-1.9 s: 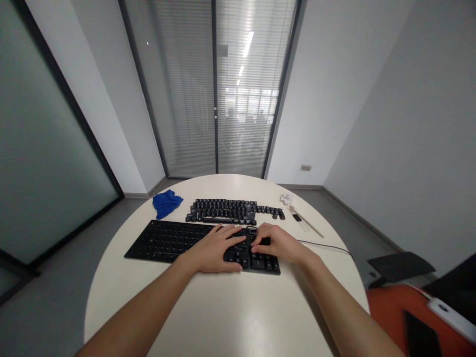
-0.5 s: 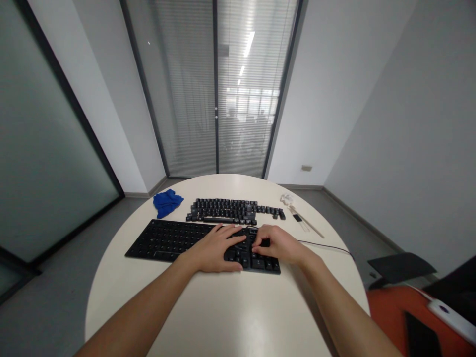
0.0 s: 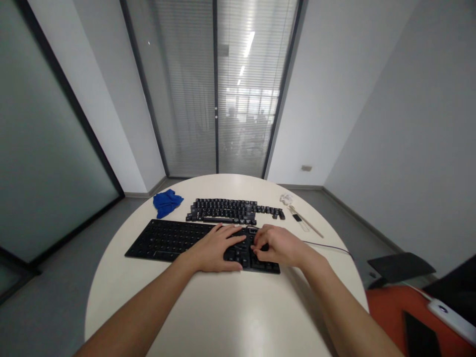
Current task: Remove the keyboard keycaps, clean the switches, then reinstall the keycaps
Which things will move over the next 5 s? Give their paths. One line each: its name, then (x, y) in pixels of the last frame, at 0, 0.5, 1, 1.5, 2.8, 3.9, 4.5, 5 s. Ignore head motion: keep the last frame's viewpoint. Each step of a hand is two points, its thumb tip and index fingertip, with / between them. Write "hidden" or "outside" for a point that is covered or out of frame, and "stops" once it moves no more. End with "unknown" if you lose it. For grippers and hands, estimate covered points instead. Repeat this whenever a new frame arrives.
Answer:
small black keycap: (274, 215) (274, 215) (275, 217) (274, 219) (260, 246) (259, 246) hidden hidden
right hand: (258, 253)/(257, 256) (261, 238)/(261, 242) (278, 221)/(273, 215) (275, 221)/(273, 219) (262, 252)/(257, 246) (262, 250)/(258, 250) (270, 224)/(267, 225) (283, 222)/(282, 216)

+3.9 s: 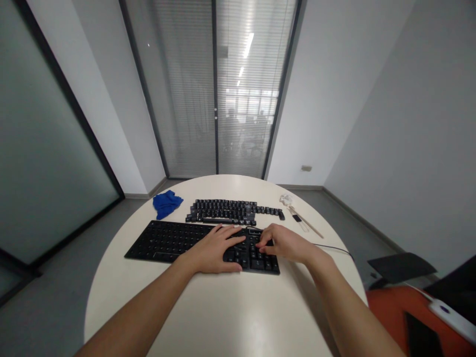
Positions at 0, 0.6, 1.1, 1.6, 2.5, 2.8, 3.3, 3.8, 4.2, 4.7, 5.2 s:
long black keycap: (282, 216) (282, 217) (282, 218) (281, 223) (272, 241) (272, 243) (271, 245) (272, 245) (271, 245) hidden hidden
right hand: (262, 251)/(258, 251) (270, 225)/(267, 225) (283, 222)/(282, 216) (279, 227)/(280, 223) (276, 248)/(273, 244) (275, 253)/(274, 247) (273, 251)/(270, 249) (276, 250)/(272, 252) (281, 244)/(273, 249) (280, 222)/(273, 216) (279, 219)/(277, 212)

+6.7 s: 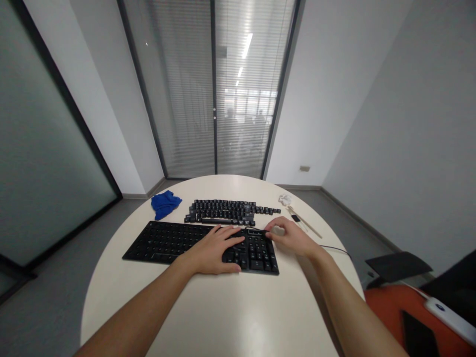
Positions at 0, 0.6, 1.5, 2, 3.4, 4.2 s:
small black keycap: (266, 232) (263, 241) (264, 242) hidden hidden hidden
small black keycap: hidden hidden hidden hidden (260, 230) (257, 241)
right hand: (268, 234)/(266, 232) (267, 243)/(265, 241) (266, 246)/(264, 244) (268, 227)/(265, 225) (262, 230)/(259, 227) (258, 244)/(255, 243)

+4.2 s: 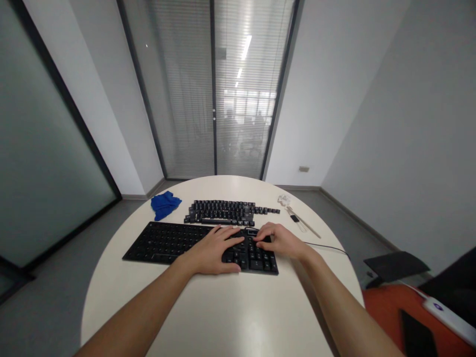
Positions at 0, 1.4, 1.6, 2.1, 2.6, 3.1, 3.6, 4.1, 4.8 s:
small black keycap: hidden hidden hidden (266, 212) (267, 215) (266, 218) (250, 238) stops
right hand: (256, 244)/(254, 243) (253, 240)/(262, 248) (255, 228)/(260, 238) (267, 222)/(267, 208) (270, 221)/(265, 215) (269, 219)/(266, 216) (252, 242)/(249, 238) (251, 245)/(248, 243) (251, 243)/(248, 242)

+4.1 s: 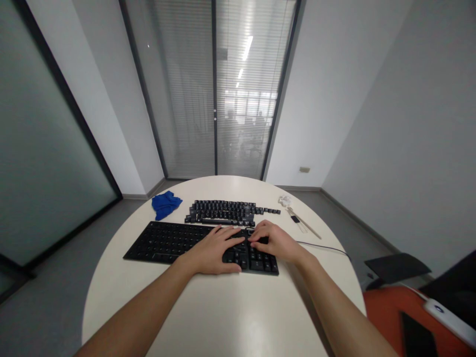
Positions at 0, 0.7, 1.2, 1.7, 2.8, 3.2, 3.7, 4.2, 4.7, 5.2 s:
small black keycap: (267, 210) (267, 210) (267, 210) (267, 210) (267, 210) (267, 210) (266, 209) (268, 213) (254, 231) (251, 233)
right hand: (252, 245)/(249, 243) (252, 243)/(249, 242) (253, 242)/(250, 242) (260, 243)/(247, 245) (277, 218)/(272, 207) (272, 222)/(269, 207) (269, 217)/(265, 206) (270, 214)/(268, 213) (254, 235)/(251, 233) (252, 238)/(250, 236)

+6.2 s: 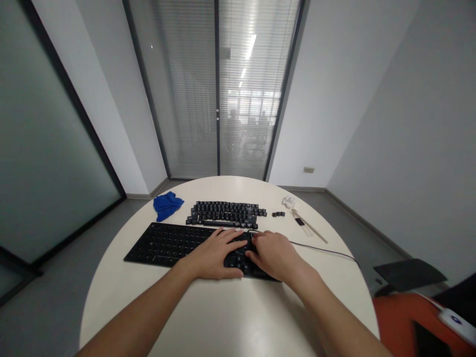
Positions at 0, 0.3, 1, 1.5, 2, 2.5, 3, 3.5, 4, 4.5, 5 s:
small black keycap: (274, 214) (274, 214) (274, 214) (273, 218) (267, 225) (261, 239) (260, 239) (260, 241) (259, 239) hidden hidden
right hand: (249, 250)/(254, 248) (249, 251)/(252, 249) (277, 218)/(273, 212) (278, 222)/(271, 216) (268, 224)/(265, 223) (260, 240)/(257, 238) (261, 240)/(257, 238) (259, 242)/(259, 243) (253, 248)/(262, 251) (253, 232)/(263, 240) (281, 221)/(279, 210)

